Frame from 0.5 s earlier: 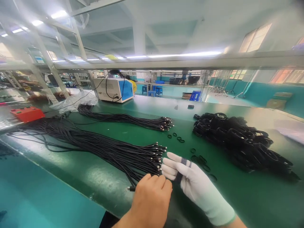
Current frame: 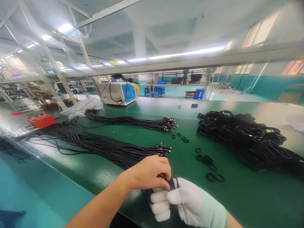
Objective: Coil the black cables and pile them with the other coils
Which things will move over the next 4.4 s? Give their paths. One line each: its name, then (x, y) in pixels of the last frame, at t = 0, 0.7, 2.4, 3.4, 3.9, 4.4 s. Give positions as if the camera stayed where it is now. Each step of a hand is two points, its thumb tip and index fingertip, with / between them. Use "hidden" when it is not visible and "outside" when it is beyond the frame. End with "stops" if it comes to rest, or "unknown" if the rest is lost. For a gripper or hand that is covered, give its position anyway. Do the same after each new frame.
black cable: (173, 196) (177, 200) (182, 200) (179, 184) (177, 184) (183, 173)
left hand: (169, 186)/(167, 183) (172, 180)/(172, 180) (176, 185)/(189, 188) (171, 173)/(174, 169) (173, 174)/(173, 176) (176, 164)/(176, 157)
right hand: (170, 198)/(162, 193) (175, 191)/(163, 195) (199, 186)/(183, 178) (174, 186)/(164, 182) (168, 193)/(164, 189) (179, 180)/(175, 177)

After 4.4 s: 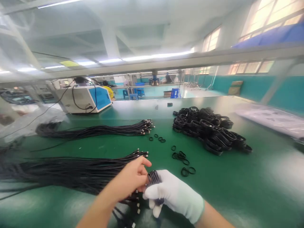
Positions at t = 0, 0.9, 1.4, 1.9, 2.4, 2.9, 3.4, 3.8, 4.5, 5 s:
black cable: (155, 185) (165, 164) (157, 189) (155, 183) (150, 187) (157, 190) (155, 193) (149, 177) (147, 183) (146, 184)
small black elastic band: hidden (154, 166) (146, 201) (146, 187) (145, 194) hidden hidden hidden hidden hidden
left hand: (149, 175)/(150, 167) (156, 172)/(153, 178) (140, 207)/(140, 204) (141, 206)/(147, 173) (143, 201)/(144, 197) (143, 188)/(143, 179) (143, 181)/(154, 168) (146, 166)/(146, 166) (149, 183)/(147, 186) (138, 178)/(149, 173)
right hand: (148, 197)/(145, 194) (155, 166)/(157, 158) (157, 198)/(145, 189) (148, 197)/(143, 178) (148, 197)/(142, 176) (162, 211)/(148, 184) (159, 200)/(140, 189) (144, 191)/(144, 169) (145, 193)/(142, 177) (141, 202)/(137, 177)

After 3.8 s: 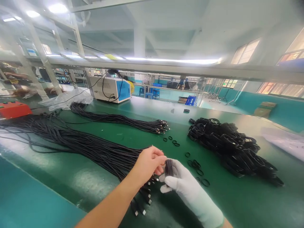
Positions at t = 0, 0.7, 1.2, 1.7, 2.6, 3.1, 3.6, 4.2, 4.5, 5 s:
black cable: (169, 171) (167, 175) (165, 176) (170, 179) (205, 126) hidden hidden hidden hidden hidden
black cable: hidden hidden hidden hidden hidden hidden hidden hidden (129, 151) (138, 144)
left hand: (168, 160)/(166, 160) (169, 175)/(167, 178) (157, 169)/(167, 167) (159, 176)/(169, 162) unknown
right hand: (165, 181)/(163, 163) (167, 183)/(161, 169) (164, 189)/(158, 167) (174, 171)/(157, 177) (201, 128)/(204, 124) (212, 115)/(215, 113) (175, 160)/(176, 152) (142, 159)/(142, 149) (142, 162)/(145, 157) unknown

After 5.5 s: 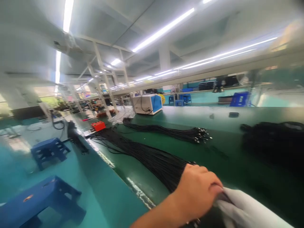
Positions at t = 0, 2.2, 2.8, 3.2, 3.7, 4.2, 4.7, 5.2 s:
black cable: (219, 192) (247, 197) (237, 214) (245, 195) (232, 219) (240, 190) (225, 219) (230, 192)
left hand: (223, 193)/(224, 193) (206, 176)/(208, 186) (228, 195)/(226, 193) (201, 191)/(202, 196) (224, 202)/(216, 196) (203, 183)/(206, 188) (211, 200)/(208, 201) (199, 177)/(204, 183)

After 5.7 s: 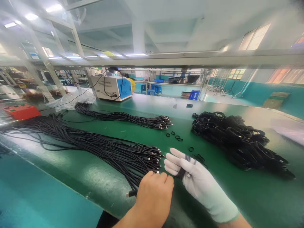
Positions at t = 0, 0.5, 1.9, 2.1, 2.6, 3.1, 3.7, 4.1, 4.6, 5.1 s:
black cable: (183, 168) (172, 191) (171, 198) (174, 201) (185, 212) (173, 206) (175, 183) (174, 185) (172, 185) (178, 181)
left hand: (166, 182)/(169, 190) (168, 182)/(166, 178) (160, 197)/(166, 194) (162, 196)/(171, 195) (175, 200)/(185, 196) (166, 190)/(179, 191) (165, 176)/(175, 170) (167, 176)/(171, 170) (165, 173)/(166, 171) (170, 188)/(172, 185)
right hand: (181, 159)/(173, 151) (169, 191)/(155, 184) (168, 223)/(159, 227) outside/(159, 221) unknown

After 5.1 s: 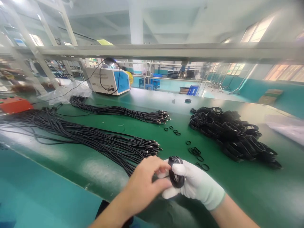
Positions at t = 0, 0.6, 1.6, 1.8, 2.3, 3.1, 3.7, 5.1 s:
black cable: (176, 172) (175, 175) (184, 166) (186, 166) (226, 145) (191, 157) hidden (190, 169)
small black elastic band: hidden hidden hidden hidden (200, 162) (173, 168) hidden hidden
left hand: (168, 179)/(170, 175) (163, 167)/(171, 168) (174, 162)/(183, 151) (175, 160)/(182, 149) (198, 165)/(199, 165) (172, 164)/(170, 166) (167, 192)/(172, 187) (182, 162)/(178, 156)
right hand: (173, 168)/(163, 168) (168, 183)/(167, 182) (178, 173)/(174, 171) (182, 167)/(177, 165) (223, 138)/(213, 136) (188, 158)/(180, 155) unknown

